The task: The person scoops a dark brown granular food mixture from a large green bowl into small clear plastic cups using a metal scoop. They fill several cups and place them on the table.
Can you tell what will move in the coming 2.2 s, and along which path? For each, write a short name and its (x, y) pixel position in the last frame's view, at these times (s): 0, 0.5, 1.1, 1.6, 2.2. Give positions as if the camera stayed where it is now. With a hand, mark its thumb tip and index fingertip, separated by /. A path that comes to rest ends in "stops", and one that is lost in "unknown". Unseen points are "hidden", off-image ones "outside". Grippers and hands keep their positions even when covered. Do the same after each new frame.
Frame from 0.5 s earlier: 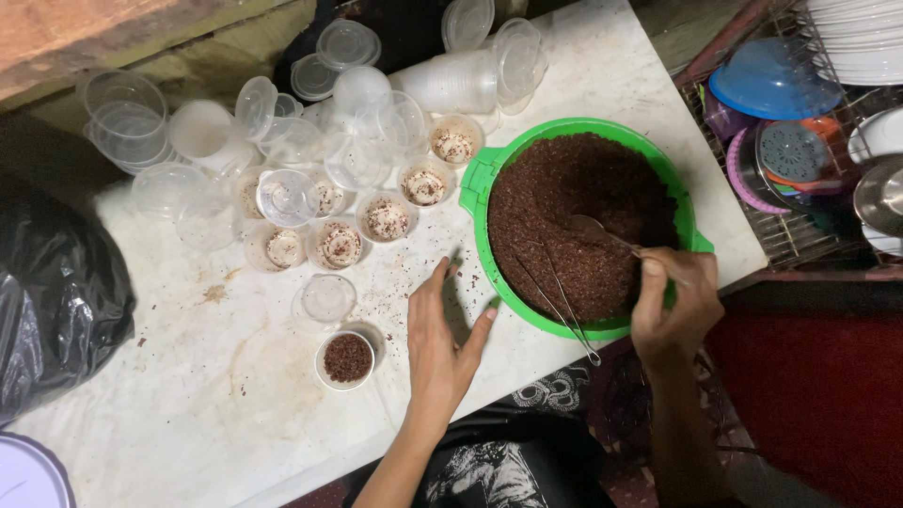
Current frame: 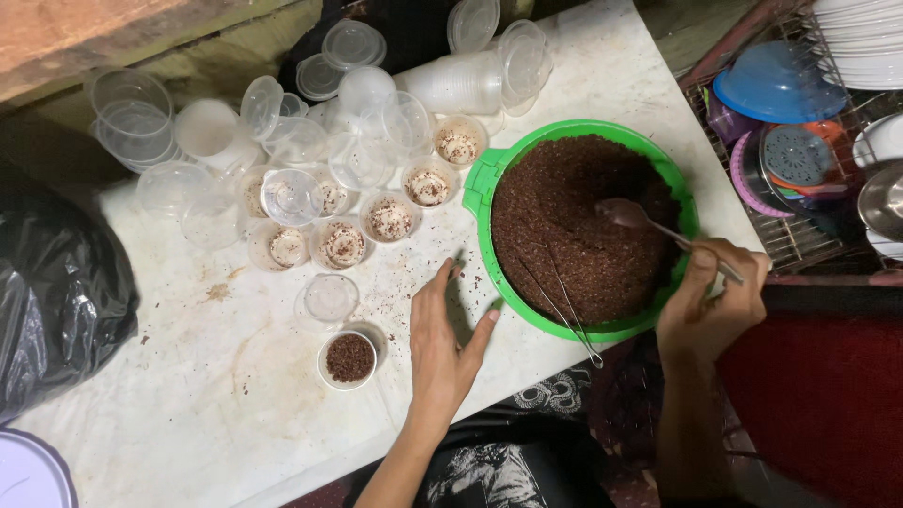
metal spoon: (670, 234) (637, 242) (648, 244) (660, 246) (590, 259)
left hand: (494, 311)/(450, 259) (494, 309)/(450, 259) (484, 320)/(440, 268) (474, 334)/(427, 280) (395, 385)/(332, 359)
right hand: (706, 254)/(700, 243) (660, 265)/(648, 256) (681, 277)/(661, 261) (710, 279)/(701, 266) (640, 255)/(636, 252)

